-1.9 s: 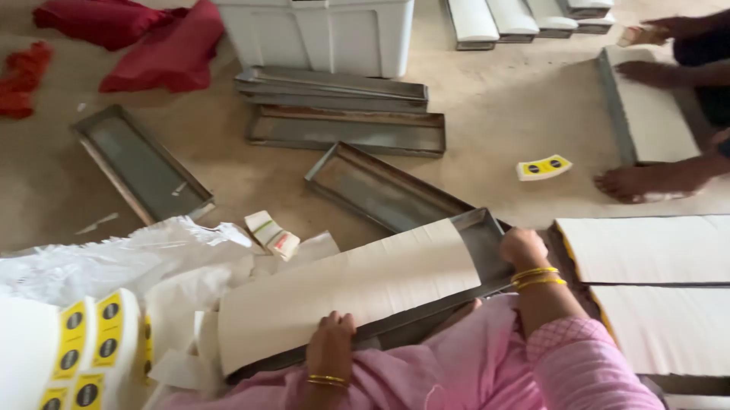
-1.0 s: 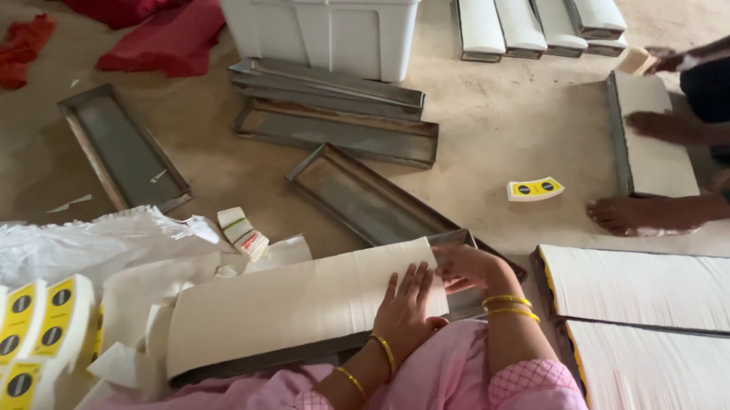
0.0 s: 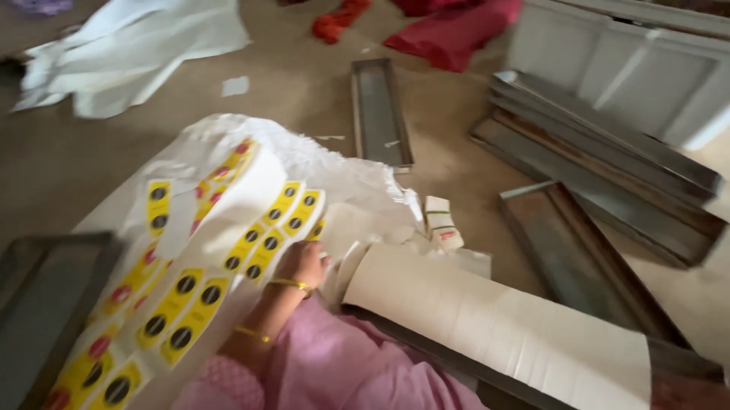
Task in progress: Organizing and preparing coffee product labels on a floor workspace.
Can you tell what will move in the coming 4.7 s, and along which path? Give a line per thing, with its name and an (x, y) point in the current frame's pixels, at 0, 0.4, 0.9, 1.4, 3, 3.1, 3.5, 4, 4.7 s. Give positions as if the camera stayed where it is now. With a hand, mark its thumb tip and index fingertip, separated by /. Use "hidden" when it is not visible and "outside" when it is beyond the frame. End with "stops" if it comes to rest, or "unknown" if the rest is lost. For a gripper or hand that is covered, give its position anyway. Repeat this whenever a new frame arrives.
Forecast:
rubber-banded bundle of labels: (441, 222) (438, 224) (537, 207) outside hidden hidden hidden hidden hidden
left hand: (338, 262)/(327, 258) (462, 234)/(429, 209) (516, 218)/(510, 164) outside (319, 226)/(311, 205) (314, 222)/(308, 202) (308, 219)/(301, 191) (302, 218)/(294, 204) (295, 221)/(291, 203)
right hand: (670, 358)/(663, 360) (643, 404)/(644, 405) (626, 374)/(655, 382) (634, 386)/(654, 384) unknown

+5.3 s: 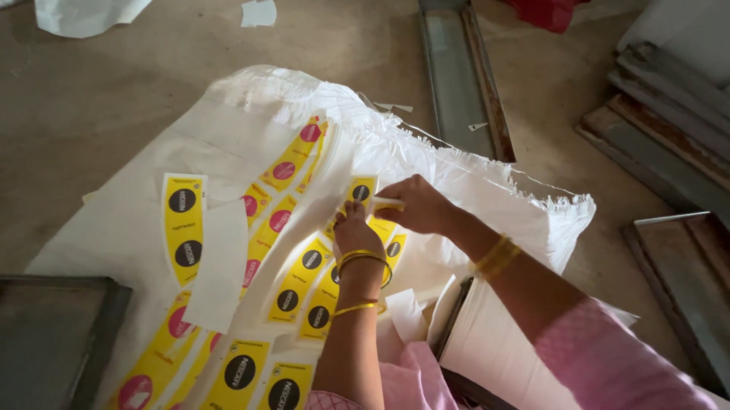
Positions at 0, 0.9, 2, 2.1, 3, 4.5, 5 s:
stack of yellow coffee labels: (384, 222) (398, 223) outside outside outside outside outside
right hand: (382, 216)/(385, 208) (388, 228)/(392, 226) outside outside outside outside outside

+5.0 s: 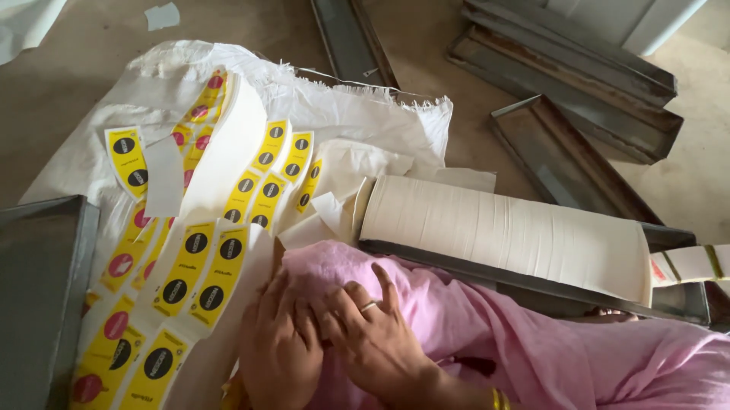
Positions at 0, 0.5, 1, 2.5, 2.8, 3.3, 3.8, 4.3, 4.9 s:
rubber-banded bundle of labels: (691, 264) (691, 264) (691, 264) (691, 264) outside (724, 262) (638, 203) (542, 184) (548, 187)
stack of yellow coffee labels: (320, 325) (296, 333) (301, 336) (655, 252) outside outside (698, 292) (726, 274) outside
left hand: (299, 302)/(293, 281) (230, 335)/(242, 288) (258, 327)/(274, 290) outside/(626, 406) (691, 291)/(706, 272) (711, 273)/(708, 241) (654, 212)/(601, 191) (536, 193)/(537, 161) (684, 293)/(664, 277)
right hand: (336, 338)/(317, 301) (342, 326)/(314, 299) (344, 329)/(320, 306) (664, 273)/(681, 256) outside outside (707, 314)/(717, 317) (724, 278)/outside outside

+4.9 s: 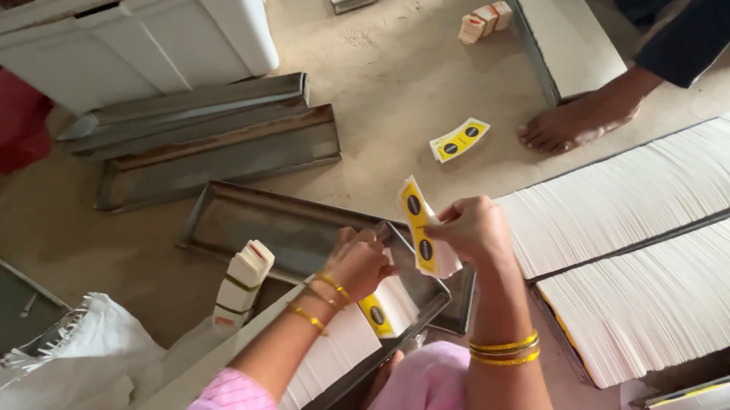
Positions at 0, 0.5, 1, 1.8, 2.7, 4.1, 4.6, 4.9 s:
stack of yellow coffee labels: (424, 228) (416, 230) (416, 235) (401, 272) (372, 294) stops
single yellow coffee label: (375, 314) hidden hidden (377, 302) (270, 343) hidden hidden hidden
left hand: (396, 275)/(378, 272) (384, 282)/(376, 236) (386, 284)/(384, 252) (361, 308)/(351, 301) (267, 369)/(269, 356) (399, 330)/(382, 280) (408, 345)/(364, 283) (395, 344)/(351, 287)
right hand: (427, 235)/(441, 223) (420, 234)/(433, 223) (419, 238)/(432, 225) (400, 271)/(417, 245) (383, 280)/(374, 271) (383, 282)/(372, 264) (381, 271)/(360, 263) (377, 285)/(355, 259)

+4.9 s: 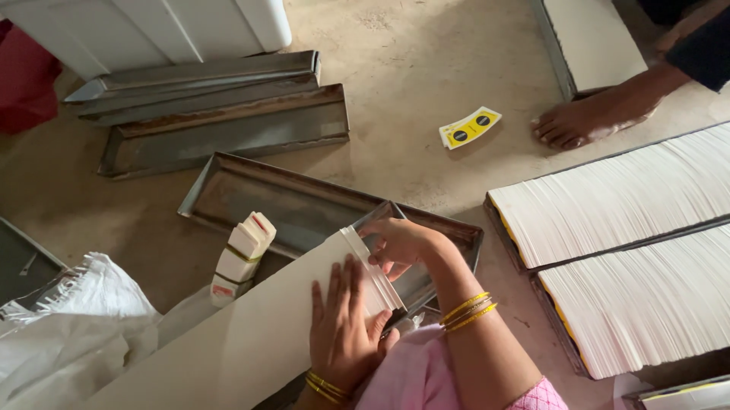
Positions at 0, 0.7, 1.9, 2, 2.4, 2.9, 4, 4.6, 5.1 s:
rubber-banded bundle of labels: (241, 257) (241, 257) (241, 257) (241, 257) (241, 257) (248, 198) (418, 206) hidden hidden
left hand: (391, 317)/(352, 261) (410, 304)/(369, 245) (365, 312)/(337, 261) (369, 313)/(334, 257) (346, 295)/(315, 255) (266, 221)/(231, 193) (411, 224)/(402, 180) (162, 403)/(132, 383) outside
right hand: (377, 262)/(356, 236) (382, 255)/(359, 234) (374, 266)/(349, 227) (376, 266)/(349, 225) (381, 265)/(352, 229) (371, 270)/(373, 257) (357, 284)/(363, 264) unknown

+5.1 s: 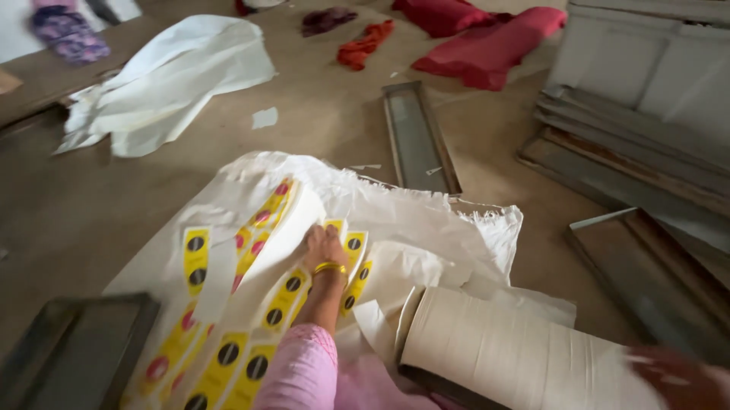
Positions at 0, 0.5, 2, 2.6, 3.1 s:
stack of yellow coffee labels: (332, 231) (332, 231) (330, 212) (321, 205) (321, 210)
left hand: (339, 242)/(333, 228) (338, 231)/(327, 210) (308, 201)/(278, 175) (303, 202)/(276, 173) (292, 199)/(279, 178)
right hand: (625, 371)/(622, 360) (339, 217)/(342, 227) (328, 217)/(338, 220) (323, 214)/(328, 214) (324, 230)/(333, 230)

